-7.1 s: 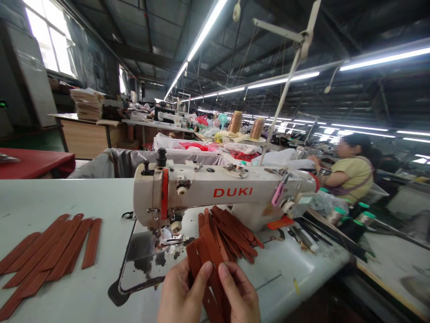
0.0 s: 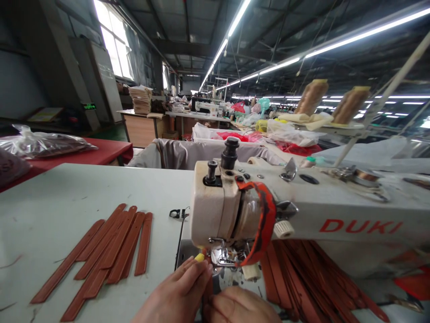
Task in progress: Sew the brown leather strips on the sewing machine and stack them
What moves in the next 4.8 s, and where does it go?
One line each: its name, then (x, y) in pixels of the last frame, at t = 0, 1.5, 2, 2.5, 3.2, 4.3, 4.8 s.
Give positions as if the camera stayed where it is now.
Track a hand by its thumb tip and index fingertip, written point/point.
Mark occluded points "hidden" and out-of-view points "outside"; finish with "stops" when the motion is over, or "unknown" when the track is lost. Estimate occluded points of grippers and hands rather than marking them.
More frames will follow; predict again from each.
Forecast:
brown leather strip: (208, 274) (199, 296) (207, 283) (208, 272) (205, 263) hidden hidden
bunch of brown leather strips: (277, 276) (277, 276) (277, 276) (277, 276) (271, 272) (288, 288) (296, 292)
small yellow thread snips: (199, 259) outside (199, 264) (200, 259) (200, 258) hidden outside
left hand: (201, 290)/(219, 265) (194, 296)/(200, 266) (198, 302)/(222, 282) (201, 290)/(226, 276) (196, 296)/(218, 274) (289, 320)/(274, 280) (294, 289)/(281, 271)

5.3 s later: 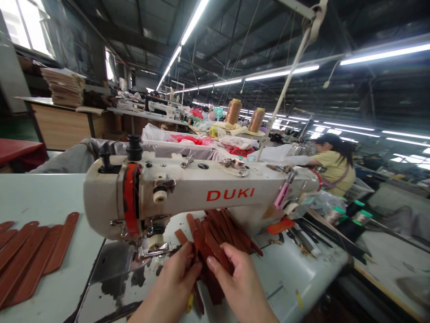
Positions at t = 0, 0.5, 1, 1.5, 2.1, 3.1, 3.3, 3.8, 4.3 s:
bunch of brown leather strips: (208, 260) (214, 260) (210, 279) (201, 280) (192, 285) (194, 283) stops
small yellow thread snips: (190, 301) (191, 270) hidden hidden hidden hidden hidden hidden hidden
left hand: (206, 261)/(206, 257) (215, 258)/(213, 261) (211, 269)/(216, 269) (200, 279)/(207, 290) (192, 279)/(195, 296) (192, 282)/(195, 293) (191, 282)/(194, 296) (190, 280)/(193, 294) (187, 280)/(191, 289)
right hand: (209, 256)/(206, 260) (224, 251)/(224, 259) (226, 259)/(224, 250) (207, 275)/(198, 297) (201, 273)/(193, 279) (202, 276)/(194, 272) (203, 277)/(194, 279) (203, 276)/(196, 274) (205, 275)/(194, 280)

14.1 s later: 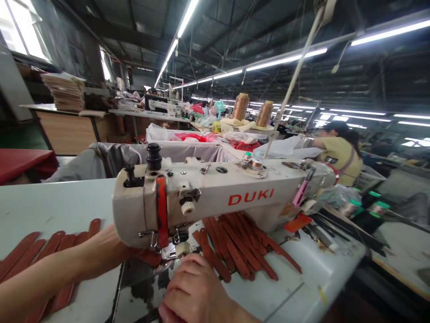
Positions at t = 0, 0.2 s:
right hand: (147, 313)/(152, 306) outside

